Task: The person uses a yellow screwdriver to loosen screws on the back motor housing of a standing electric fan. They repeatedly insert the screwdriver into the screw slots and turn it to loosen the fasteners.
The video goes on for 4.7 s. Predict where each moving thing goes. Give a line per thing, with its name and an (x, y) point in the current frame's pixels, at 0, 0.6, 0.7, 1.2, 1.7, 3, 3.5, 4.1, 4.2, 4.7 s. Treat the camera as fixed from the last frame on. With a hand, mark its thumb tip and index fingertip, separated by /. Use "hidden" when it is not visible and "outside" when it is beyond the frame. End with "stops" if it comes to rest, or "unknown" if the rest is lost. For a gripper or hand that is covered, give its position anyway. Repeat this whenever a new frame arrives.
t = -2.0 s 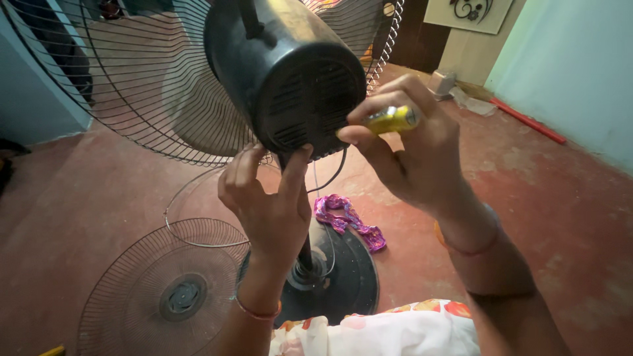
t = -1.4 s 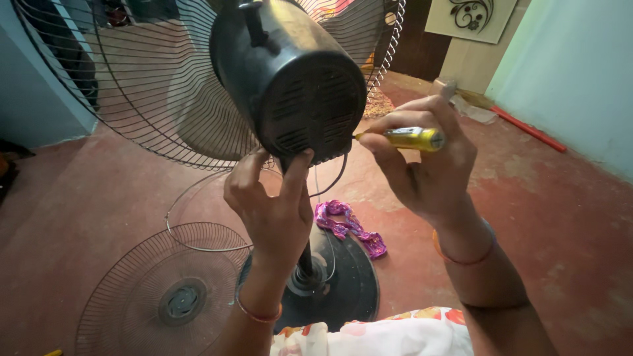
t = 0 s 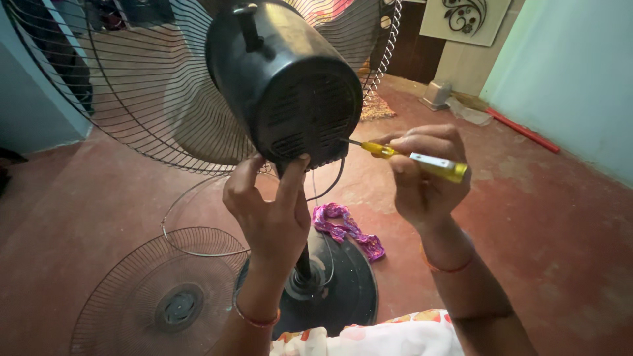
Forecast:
yellow screwdriver: (408, 157) (377, 182) (392, 174) (380, 169) (383, 163) (415, 155) (395, 173) (397, 154) (412, 140) (386, 152)
right hand: (398, 153)/(401, 141) (367, 182)/(368, 170) (384, 170)/(387, 155) (375, 165)/(378, 152) (368, 157)/(376, 146) (409, 150)/(417, 139) (387, 163)/(391, 155) (383, 148)/(392, 135) (401, 138)/(408, 126) (373, 146)/(381, 137)

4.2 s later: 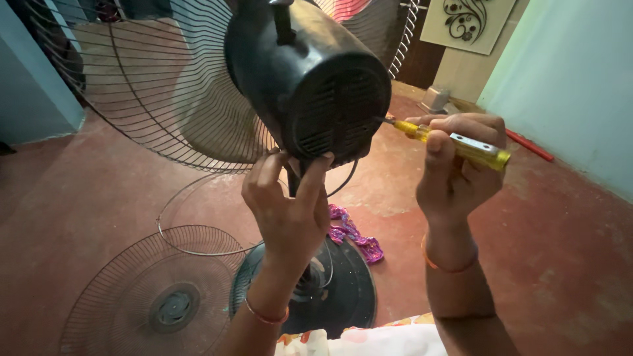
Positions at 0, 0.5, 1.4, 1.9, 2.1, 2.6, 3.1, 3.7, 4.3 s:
yellow screwdriver: (445, 139) (417, 151) (414, 154) (426, 148) (425, 144) (425, 141) (424, 131) (440, 184) (445, 237)
left hand: (320, 177)/(325, 154) (319, 180)/(323, 154) (329, 172)/(323, 137) (325, 178)/(333, 149) (324, 179)/(332, 148) (324, 180)/(332, 150) (322, 181)/(328, 148) (356, 143)/(332, 94) (359, 156)/(355, 126)
right hand: (434, 137)/(440, 125) (404, 144)/(412, 135) (405, 161)/(427, 142) (418, 153)/(434, 131) (417, 150)/(430, 125) (420, 143)/(432, 122) (417, 137)/(430, 120) (440, 188)/(447, 172) (440, 236)/(444, 223)

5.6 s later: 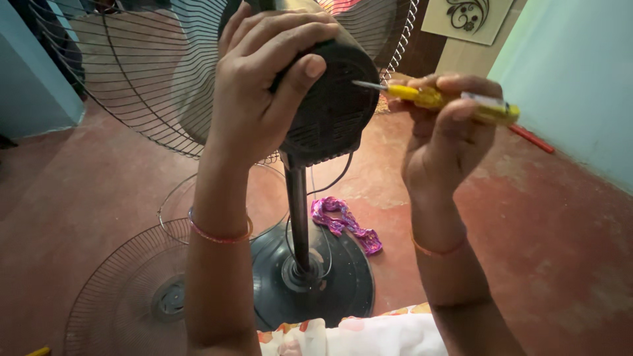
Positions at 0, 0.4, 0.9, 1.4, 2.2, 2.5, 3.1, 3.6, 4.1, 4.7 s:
yellow screwdriver: (437, 100) (433, 78) (434, 71) (436, 73) (433, 71) (434, 73) (442, 87) (425, 110) (406, 122) (373, 197)
left hand: (323, 58)/(328, 34) (285, 57)/(327, 30) (276, 59)/(327, 33) (279, 61)/(328, 34) (298, 60)/(324, 32) (326, 62)/(324, 39) (331, 72)/(328, 40) (341, 69)/(328, 40) (346, 72)/(327, 38) (311, 83)/(324, 33)
right hand: (468, 111)/(447, 90) (460, 77)/(443, 61) (413, 62)/(440, 57) (416, 61)/(441, 59) (414, 61)/(433, 61) (419, 60)/(436, 61) (430, 79)/(440, 72) (400, 105)/(423, 97) (384, 118)/(409, 109) (348, 185)/(366, 175)

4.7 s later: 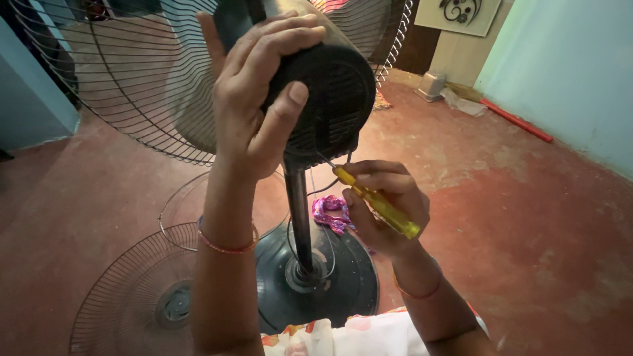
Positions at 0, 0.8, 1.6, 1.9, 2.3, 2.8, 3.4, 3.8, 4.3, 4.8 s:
yellow screwdriver: (372, 198) (354, 205) (322, 219) (358, 205) (367, 190) (352, 191) (355, 155) (356, 176) stops
left hand: (303, 86)/(315, 33) (292, 88)/(311, 44) (296, 79)/(316, 30) (294, 80)/(315, 34) (291, 85)/(318, 34) (287, 83)/(314, 35) (282, 87)/(307, 38) (277, 81)/(308, 33) (266, 76)/(304, 26) (262, 77)/(303, 20)
right hand: (346, 187)/(363, 176) (332, 190)/(344, 187) (301, 200)/(310, 195) (329, 190)/(341, 184) (338, 179)/(352, 170) (323, 182)/(335, 177) (335, 164)/(346, 153) (331, 166)/(338, 165) (328, 169)/(333, 168) (324, 173)/(333, 169)

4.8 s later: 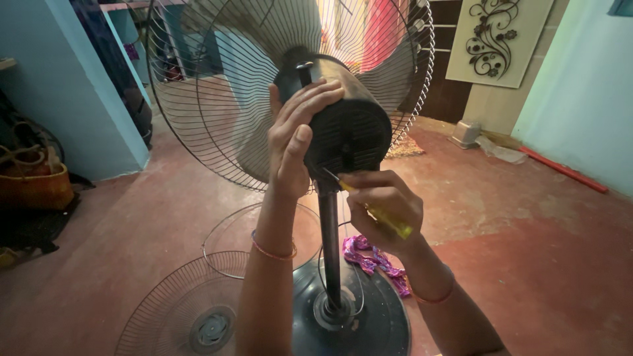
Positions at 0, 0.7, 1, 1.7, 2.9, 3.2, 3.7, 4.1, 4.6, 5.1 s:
yellow screwdriver: (370, 205) (381, 203) (352, 217) (368, 211) (396, 186) (389, 190) (387, 198) (379, 200) (385, 171) (377, 170)
left hand: (305, 128)/(335, 92) (303, 125)/(338, 92) (303, 124)/(339, 90) (305, 127)/(337, 93) (310, 129)/(338, 95) (316, 131)/(335, 95) (319, 145)/(318, 114) (390, 217)/(362, 197) (373, 188)/(362, 181) (313, 87)/(307, 79)
right hand: (347, 201)/(354, 197) (360, 192)/(368, 188) (332, 211)/(339, 203) (351, 193)/(364, 190) (369, 186)/(383, 162) (362, 190)/(371, 168) (380, 194)/(361, 174) (379, 198)/(356, 171) (413, 201)/(375, 159) (386, 169)/(368, 155)

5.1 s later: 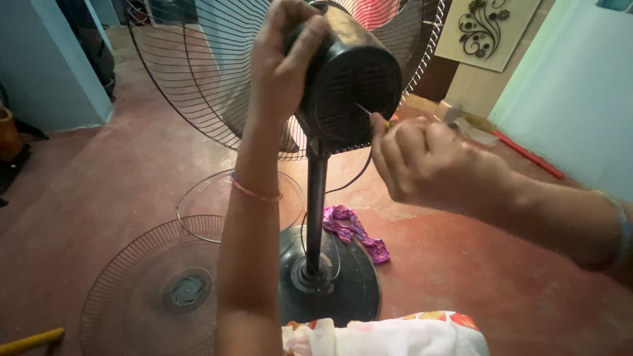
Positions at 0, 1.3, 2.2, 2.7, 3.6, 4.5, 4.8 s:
yellow screwdriver: (390, 126) (390, 129) (384, 131) (377, 139) (424, 259) (430, 255) (441, 232)
left hand: (326, 25)/(318, 16) (347, 13)/(342, 13) (342, 12)/(340, 13) stops
right hand: (399, 126)/(383, 109) (405, 131)/(389, 113) (382, 135)/(387, 142) (383, 133)/(366, 157) (419, 269)/(427, 249) (424, 264)/(431, 242) (441, 241)/(456, 237)

